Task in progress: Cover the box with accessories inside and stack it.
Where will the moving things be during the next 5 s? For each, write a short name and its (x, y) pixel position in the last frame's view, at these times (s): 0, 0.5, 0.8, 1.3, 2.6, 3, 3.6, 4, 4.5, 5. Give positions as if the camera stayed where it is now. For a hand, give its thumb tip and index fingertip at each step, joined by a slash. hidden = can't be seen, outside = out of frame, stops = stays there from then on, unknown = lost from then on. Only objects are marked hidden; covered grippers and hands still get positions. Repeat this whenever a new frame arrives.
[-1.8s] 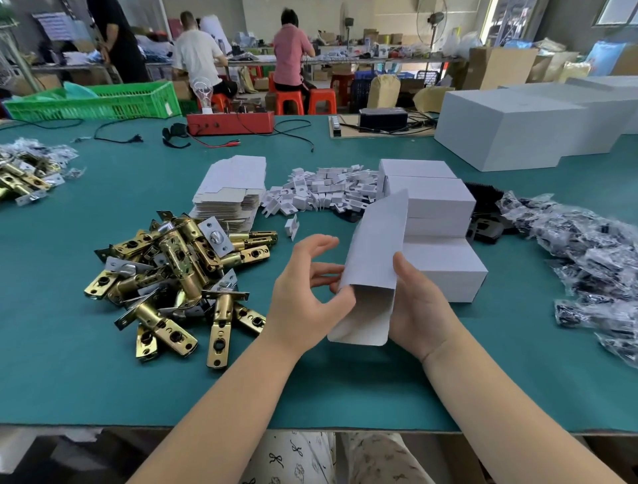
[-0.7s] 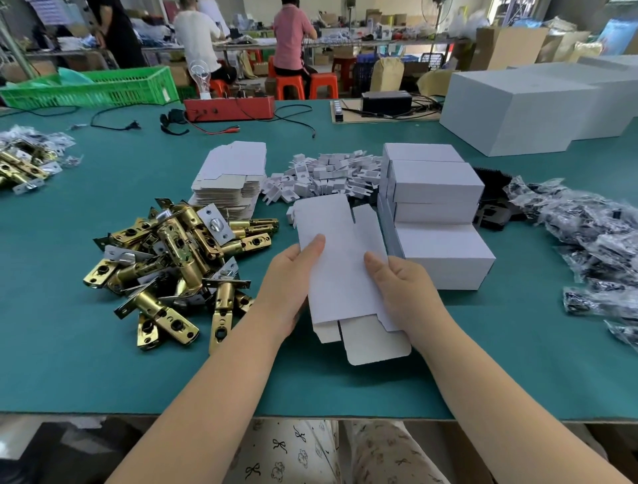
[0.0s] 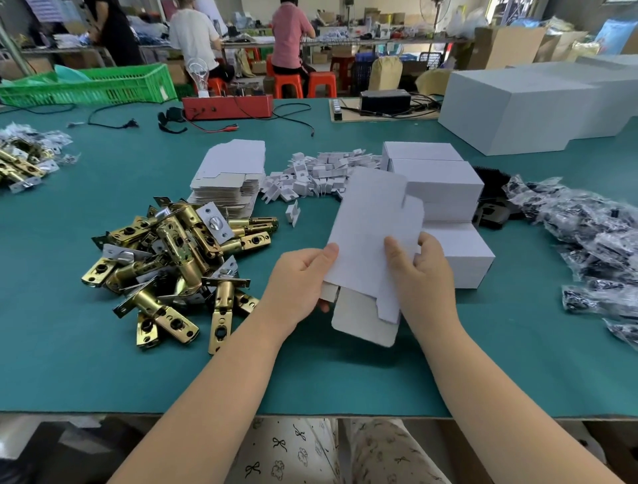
white cardboard box: (371, 254) (340, 259) (353, 275) (373, 285) (348, 264) (392, 223) (386, 230) (379, 227) (385, 215) (382, 221)
left hand: (332, 243)/(328, 280) (330, 251)/(310, 204) (330, 266)/(336, 215) (352, 258)/(355, 232) (334, 284)/(331, 208) (317, 253)/(346, 211) (303, 256)/(343, 243) (313, 253)/(297, 233) (335, 245)/(340, 223) (320, 233)/(315, 203)
right hand: (388, 237)/(395, 236) (358, 262)/(343, 254) (371, 259)/(376, 216) (384, 245)/(375, 252) (360, 305)/(378, 203) (361, 264)/(419, 214) (349, 272)/(406, 220) (336, 290)/(385, 227) (337, 274)/(383, 228) (368, 247)/(390, 232)

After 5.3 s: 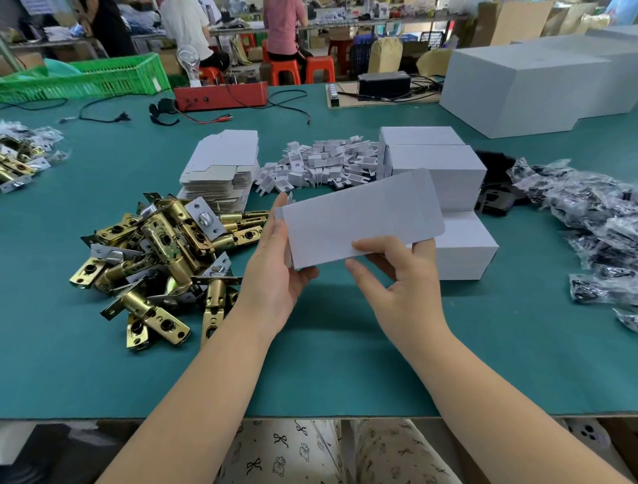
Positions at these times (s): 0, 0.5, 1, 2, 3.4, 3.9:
white cardboard box: (357, 220) (357, 220) (367, 217) (364, 218) (331, 255) (326, 256)
left hand: (283, 212)/(293, 192) (284, 209)/(295, 188) (309, 241)/(308, 187) (321, 236)/(337, 244) (310, 226)/(335, 211) (284, 220)/(296, 195)
right hand: (348, 262)/(353, 248) (352, 259)/(355, 243) (378, 235)/(380, 219) (360, 269)/(353, 223) (349, 264)/(343, 215) (337, 264)/(337, 213)

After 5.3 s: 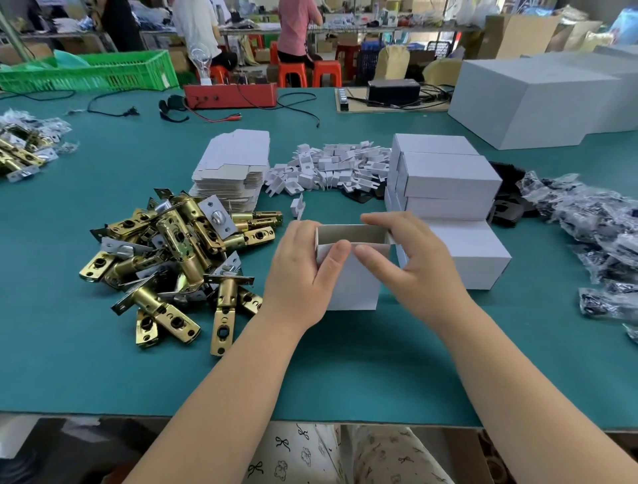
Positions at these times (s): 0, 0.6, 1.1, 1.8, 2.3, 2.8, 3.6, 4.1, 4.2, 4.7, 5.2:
white cardboard box: (350, 269) (365, 256) (358, 257) (359, 255) (359, 259) (359, 258) (356, 256) (356, 254) (356, 255) (356, 259) (355, 267)
brass door latch: (225, 312) (225, 312) (231, 290) (306, 170) (356, 189) (371, 197) hidden hidden hidden hidden hidden
small white plastic clip: (297, 207) (297, 207) (297, 207) (297, 207) hidden hidden (300, 203) (316, 202) (325, 186) (379, 221) hidden
left hand: (347, 231)/(330, 240) (328, 240)/(306, 240) (247, 316)/(215, 283) (287, 159)/(298, 109) (338, 169)/(358, 116) (355, 180)/(393, 138) (295, 205)/(287, 197) (300, 200)/(309, 191) (308, 181)/(320, 172) (363, 206)/(382, 213) (366, 230)/(398, 234)
right hand: (356, 245)/(360, 215) (373, 242)/(390, 218) (368, 246)/(385, 214) (368, 249)/(395, 213) (366, 248)/(399, 208) (371, 247)/(398, 214) (375, 250)/(393, 220) stops

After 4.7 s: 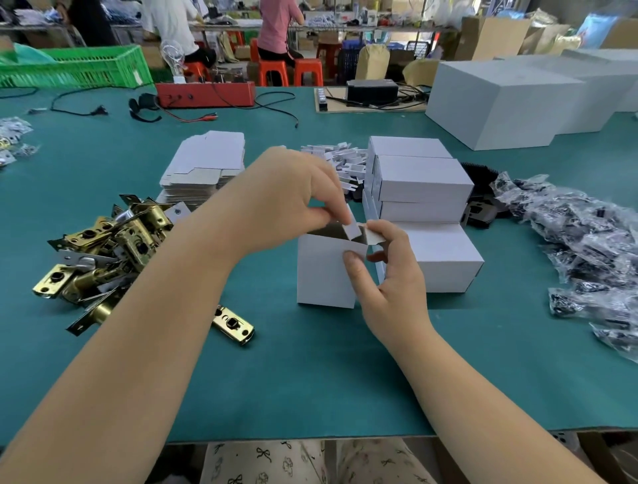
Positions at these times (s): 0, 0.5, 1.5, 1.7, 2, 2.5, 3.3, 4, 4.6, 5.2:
white cardboard box: (329, 267) (328, 276) (333, 260) (333, 260) (335, 258) (344, 265) (345, 268) (344, 268) (343, 264) (348, 268)
black strike plate: (480, 213) (480, 213) (476, 213) (477, 212) (481, 206) (482, 213) (394, 195) (334, 225) hidden hidden
left hand: (334, 214)/(353, 220) (338, 238)/(371, 242) (341, 246)/(330, 212) (339, 246)/(330, 214) (346, 255)/(331, 220) (358, 260)/(340, 236) (357, 263)/(340, 227) (351, 261)/(333, 209) (346, 257)/(307, 206) (324, 211)/(349, 216)
right hand: (349, 253)/(364, 224) (346, 254)/(364, 223) (484, 219)/(485, 207) (475, 213)/(506, 214) (477, 205)/(485, 223) (472, 228)/(492, 213) (396, 179)/(397, 155) (340, 206)/(318, 203) (351, 224)/(346, 202) (370, 219)/(358, 228)

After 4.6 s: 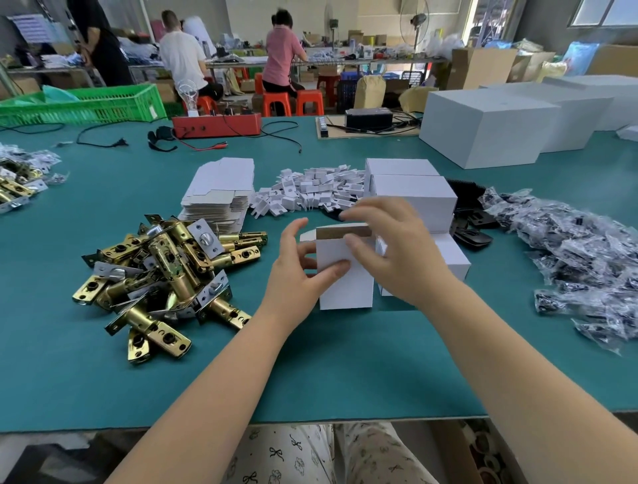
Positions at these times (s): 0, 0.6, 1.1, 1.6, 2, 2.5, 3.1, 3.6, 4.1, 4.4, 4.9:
white cardboard box: (345, 267) (348, 269) (347, 273) (346, 271) (347, 272) (347, 271) (347, 267) (396, 233) (422, 240) stops
left hand: (347, 262)/(312, 219) (327, 222)/(348, 225) (332, 242)/(343, 236) (339, 233)/(345, 224) (337, 236)/(346, 227) (328, 228)/(343, 222) (336, 252)/(344, 233) (366, 241)/(383, 233) (399, 268)/(403, 236) (400, 267)/(407, 241) (407, 264)/(408, 234)
right hand: (350, 232)/(345, 214) (367, 228)/(356, 236) (363, 238)/(353, 231) (357, 233)/(349, 225) (358, 235)/(351, 227) (369, 233)/(350, 227) (355, 262)/(359, 216) (420, 250)/(438, 215) (453, 251)/(465, 224) stops

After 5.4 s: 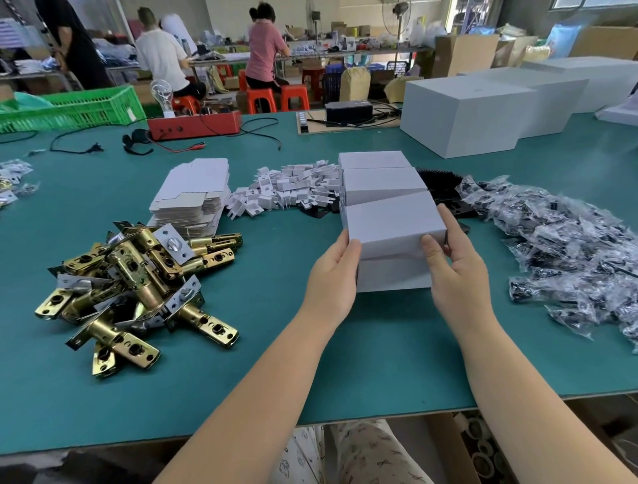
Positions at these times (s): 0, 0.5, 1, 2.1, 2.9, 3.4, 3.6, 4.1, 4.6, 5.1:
white cardboard box blank: (191, 182) (191, 182) (191, 182) (232, 145) (310, 274) (317, 277) (317, 279) (319, 271) (310, 267) (291, 266)
left hand: (353, 240)/(363, 219) (352, 243)/(377, 246) (315, 230)/(316, 214) (199, 154)/(203, 170) (325, 305)/(300, 262) (317, 324)/(317, 260) (314, 316)/(311, 262) (303, 293)/(301, 248) (285, 278)/(296, 233) (252, 245)/(267, 247)
right hand: (425, 238)/(439, 205) (431, 236)/(435, 213) (422, 245)/(441, 217) (367, 258)/(353, 255) (326, 236)/(282, 258) (343, 234)/(286, 260) (341, 235)/(284, 260) (341, 241)/(288, 248) (303, 260)/(285, 269) (305, 267)/(292, 269)

